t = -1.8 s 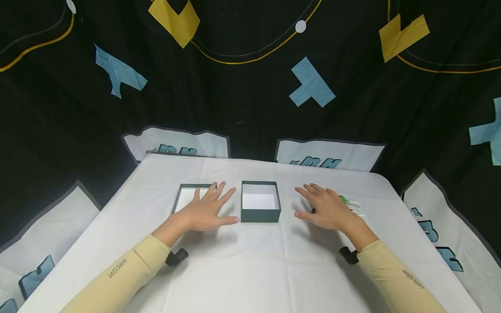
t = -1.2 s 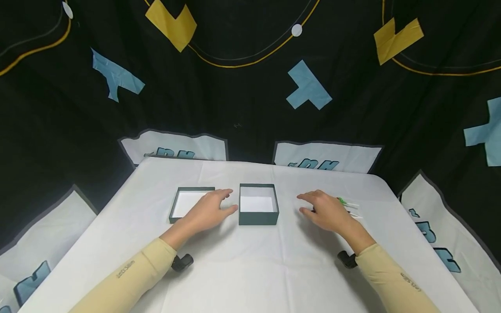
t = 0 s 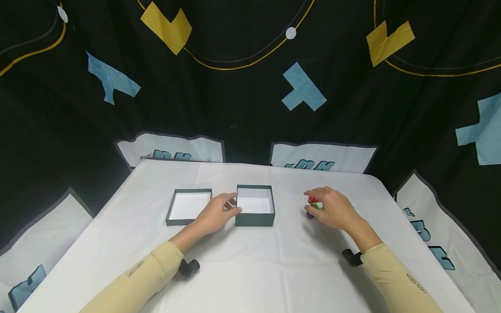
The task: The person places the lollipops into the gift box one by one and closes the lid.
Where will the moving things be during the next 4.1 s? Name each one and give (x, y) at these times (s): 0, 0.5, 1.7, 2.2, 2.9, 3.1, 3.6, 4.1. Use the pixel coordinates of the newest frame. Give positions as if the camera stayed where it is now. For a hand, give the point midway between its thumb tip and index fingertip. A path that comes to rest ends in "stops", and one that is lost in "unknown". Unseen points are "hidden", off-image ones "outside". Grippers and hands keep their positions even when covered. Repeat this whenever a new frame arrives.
right hand: (299, 200) (310, 192) (335, 194) (340, 200) (342, 204) stops

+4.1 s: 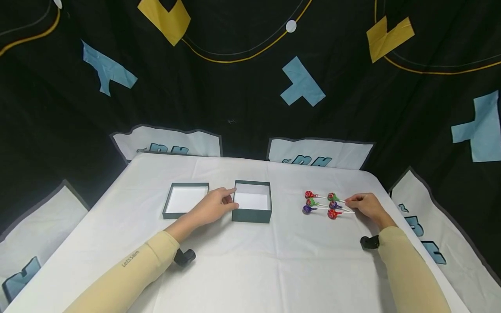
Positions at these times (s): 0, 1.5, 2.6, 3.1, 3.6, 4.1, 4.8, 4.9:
green and red lollipop: (333, 197) (337, 193) (325, 178) (313, 174) (299, 172) (281, 172) (260, 177) (258, 176)
right hand: (338, 202) (343, 197) (332, 183) (321, 179) (309, 177) (292, 176) (271, 177) (268, 178)

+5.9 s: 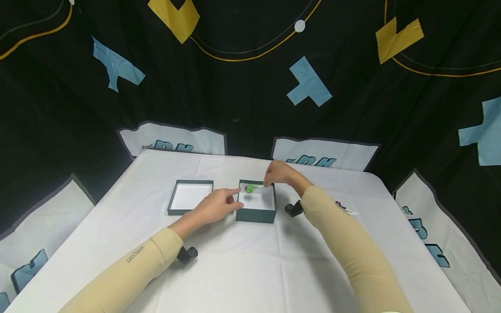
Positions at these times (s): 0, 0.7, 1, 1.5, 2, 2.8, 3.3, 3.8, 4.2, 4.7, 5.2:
right hand: (258, 184) (253, 186) (252, 186) (250, 188) (249, 191) (256, 189) (267, 187) (287, 187) (302, 187) (315, 186) (326, 189)

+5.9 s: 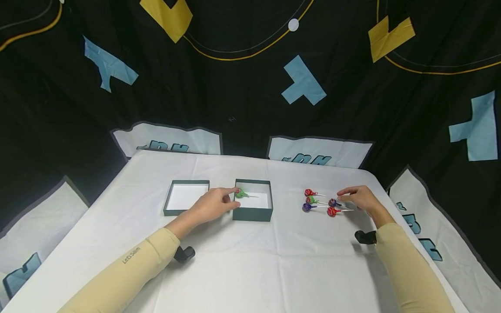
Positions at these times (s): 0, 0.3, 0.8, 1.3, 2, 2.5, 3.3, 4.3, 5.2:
purple lollipop: (333, 203) (333, 203) (333, 203) (333, 203) (333, 202) (333, 203) (335, 197) (327, 179) (296, 173)
right hand: (331, 195) (332, 200) (336, 204) (340, 206) (339, 208) (340, 208) (341, 203) (334, 182) (306, 175)

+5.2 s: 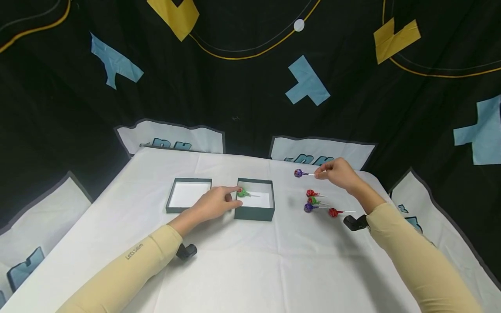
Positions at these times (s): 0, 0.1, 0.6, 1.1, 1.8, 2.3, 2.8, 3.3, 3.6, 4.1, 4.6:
purple lollipop: (299, 173) (295, 174) (277, 177) (262, 181) (249, 186) (243, 192) (241, 198) stops
right hand: (309, 175) (305, 175) (286, 176) (271, 179) (257, 183) (251, 187) (249, 190) stops

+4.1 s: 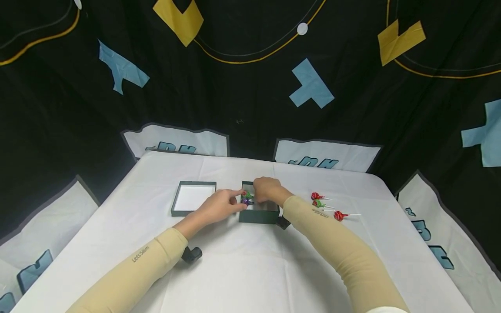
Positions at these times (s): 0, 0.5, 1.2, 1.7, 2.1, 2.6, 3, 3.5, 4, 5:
right hand: (252, 195) (252, 194) (267, 192) (283, 190) (298, 190) (311, 192) (320, 197) (331, 205) (338, 211) (343, 218)

